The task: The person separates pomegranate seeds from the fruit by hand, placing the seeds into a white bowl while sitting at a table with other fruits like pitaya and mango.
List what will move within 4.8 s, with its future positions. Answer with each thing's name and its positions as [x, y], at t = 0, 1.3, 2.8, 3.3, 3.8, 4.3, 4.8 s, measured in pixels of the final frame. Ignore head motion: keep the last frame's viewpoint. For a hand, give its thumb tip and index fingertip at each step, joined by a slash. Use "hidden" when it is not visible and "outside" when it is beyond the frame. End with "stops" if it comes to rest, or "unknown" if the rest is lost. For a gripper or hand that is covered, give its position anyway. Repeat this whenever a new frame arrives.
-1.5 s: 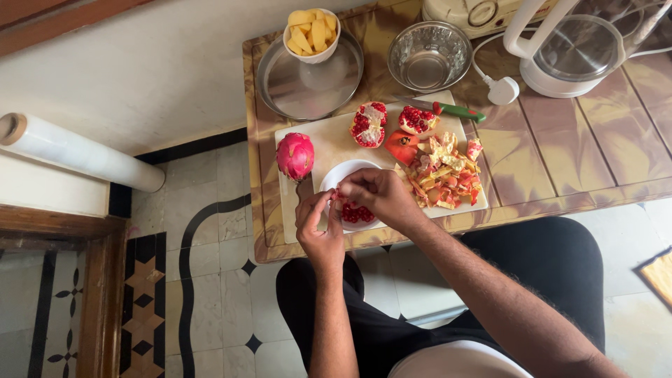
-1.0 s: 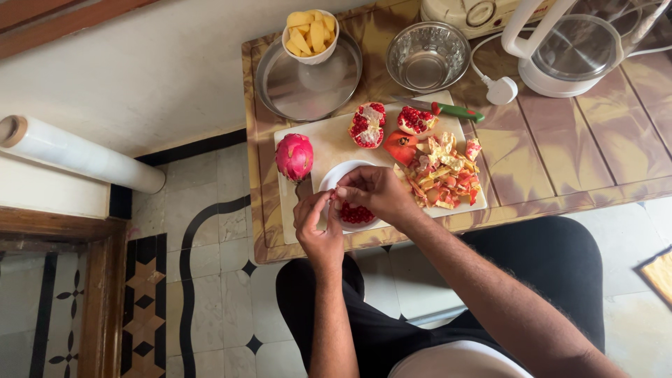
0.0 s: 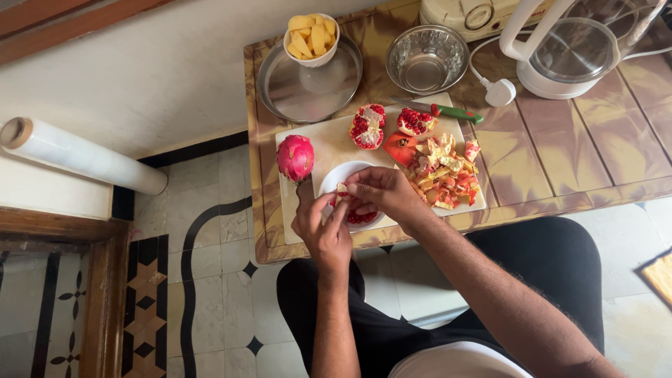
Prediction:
left hand: [342, 212]/[346, 199] [341, 207]/[334, 194] stops
right hand: [352, 187]/[349, 186] [355, 195]/[348, 187] [354, 204]/[347, 187] [353, 196]/[347, 187] [352, 199]/[346, 187] [349, 192]/[344, 187] [349, 194]/[348, 186]

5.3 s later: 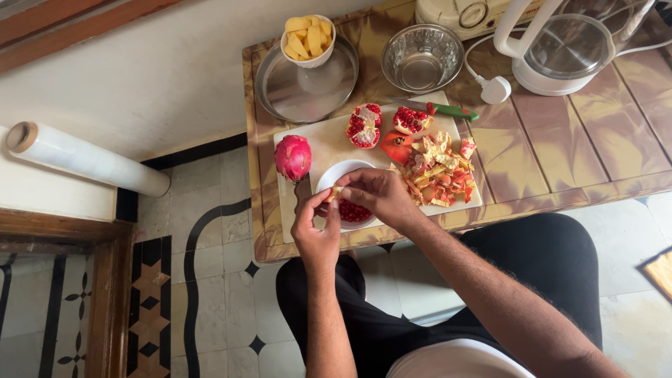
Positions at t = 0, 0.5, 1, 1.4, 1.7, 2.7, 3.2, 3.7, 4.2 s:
small pomegranate piece with pale pith: [335, 193] [473, 146] hidden hidden hidden hidden hidden hidden hidden
pomegranate wedge with red rind: [412, 121] [412, 121] [412, 121] [412, 121] [412, 121] [404, 111] [332, 192] stops
knife with green and red handle: [435, 109] [435, 109] [435, 109] [435, 109] [435, 109] [435, 109] [435, 109] [421, 100] [429, 105]
left hand: [336, 200]/[328, 189] [291, 203]/[278, 189] [284, 197]/[273, 181] [284, 197]/[270, 182] [284, 195]/[271, 180] [292, 194]/[277, 181] [335, 209]/[308, 180] [344, 206]/[320, 185] [343, 202]/[318, 182]
right hand: [346, 194]/[342, 186] [449, 145]/[452, 137] [409, 145]/[407, 120] [436, 123]/[418, 88] [423, 137]/[405, 97] [425, 118]/[422, 98] [354, 194]/[343, 180] [422, 119]/[418, 110] [437, 116]/[429, 115]

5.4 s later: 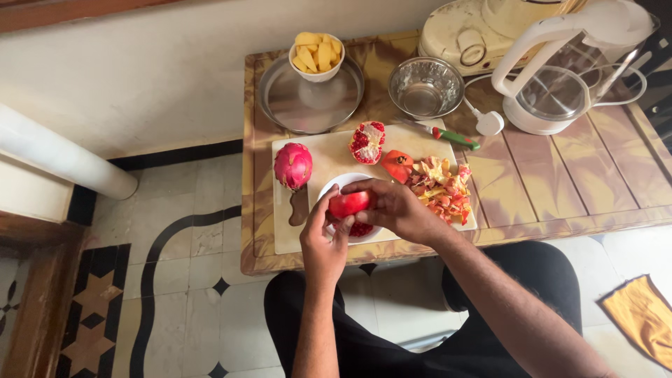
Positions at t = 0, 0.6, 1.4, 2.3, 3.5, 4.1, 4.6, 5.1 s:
pomegranate wedge with red rind: [350, 203] [355, 191] [360, 190] [359, 195] [351, 190] [345, 190] stops
left hand: [355, 216]/[338, 190] [356, 199]/[339, 184] [353, 193]/[341, 185] [333, 196]/[352, 202] [361, 211]/[351, 195] [338, 203]/[344, 198] [339, 203]/[338, 195] [345, 206]/[343, 205]
right hand: [357, 218]/[345, 188] [364, 200]/[368, 177] [366, 202]/[370, 181] [375, 215]/[377, 200] [363, 203]/[363, 190] [365, 202]/[362, 187] [364, 212]/[363, 195] [368, 203]/[363, 193]

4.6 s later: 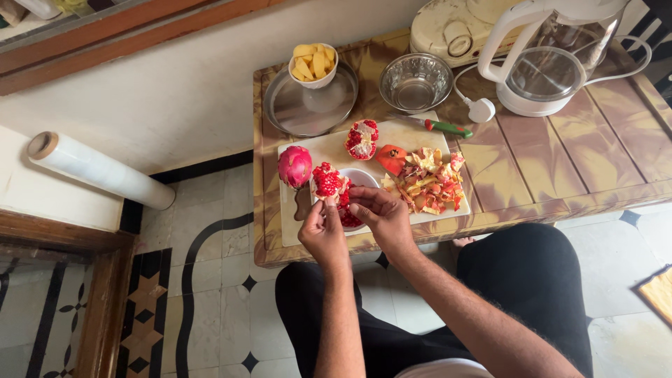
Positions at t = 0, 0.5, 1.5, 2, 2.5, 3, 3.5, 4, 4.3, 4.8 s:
pomegranate wedge with red rind: [330, 186] [332, 190] [325, 194] [319, 198] [334, 209] [339, 209] stops
left hand: [330, 200]/[329, 193] [334, 202]/[334, 202] [321, 204]/[323, 199] [315, 210]/[319, 205] [322, 216]/[327, 229] [335, 201]/[331, 192] [340, 192]/[333, 193] [334, 190]/[335, 191] [329, 194]/[329, 194] [330, 193]/[328, 195]
right hand: [354, 207]/[353, 192] [357, 199]/[354, 191] [354, 200]/[349, 191] [364, 196]/[357, 184] [367, 191]/[364, 179] [362, 187]/[358, 180] [356, 192]/[353, 186] [357, 188]/[353, 183] [359, 188]/[353, 181] [352, 189]/[349, 176]

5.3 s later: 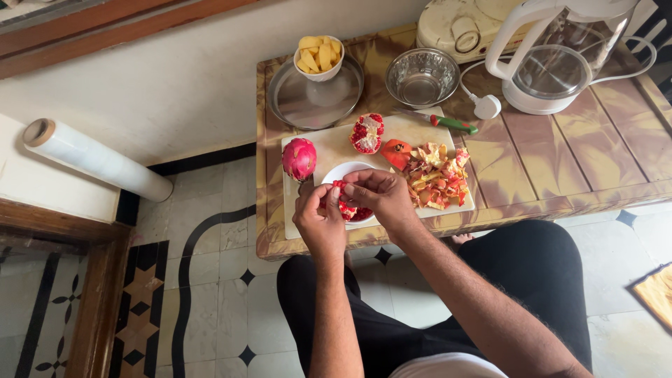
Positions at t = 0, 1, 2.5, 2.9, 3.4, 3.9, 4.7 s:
right hand: [350, 189]/[348, 182] [428, 164]/[434, 152] [357, 187]/[352, 183] [358, 180]/[353, 182] [354, 182]/[348, 172] [350, 186]/[346, 180] [352, 189]/[347, 183]

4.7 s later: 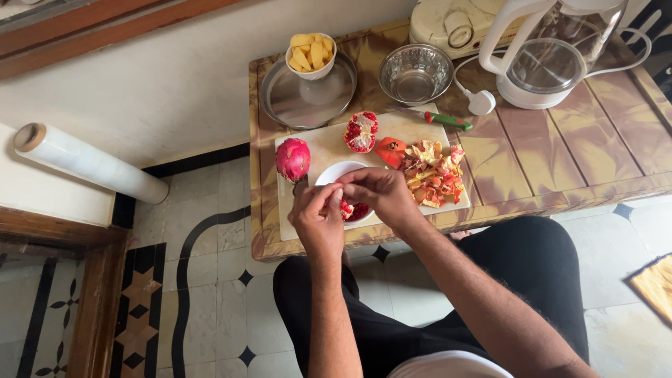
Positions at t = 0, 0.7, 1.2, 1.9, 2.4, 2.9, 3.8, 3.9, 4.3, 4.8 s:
pomegranate wedge with red rind: [345, 207] [325, 204] [330, 203] [341, 188] [331, 181] [333, 181] [333, 186] [334, 186] [339, 182] [339, 181]
left hand: [339, 189]/[336, 184] [311, 211]/[315, 219] [322, 207]/[323, 214] [344, 200]/[331, 192] [338, 191]/[329, 188] [330, 193]/[331, 194] stops
right hand: [349, 188]/[344, 182] [395, 171]/[391, 161] [355, 207]/[344, 192] [357, 204]/[350, 180] [344, 193]/[338, 171] [346, 190]/[343, 168] [348, 200]/[340, 183] [350, 198]/[340, 184] [346, 198]/[346, 171] [345, 200]/[342, 170]

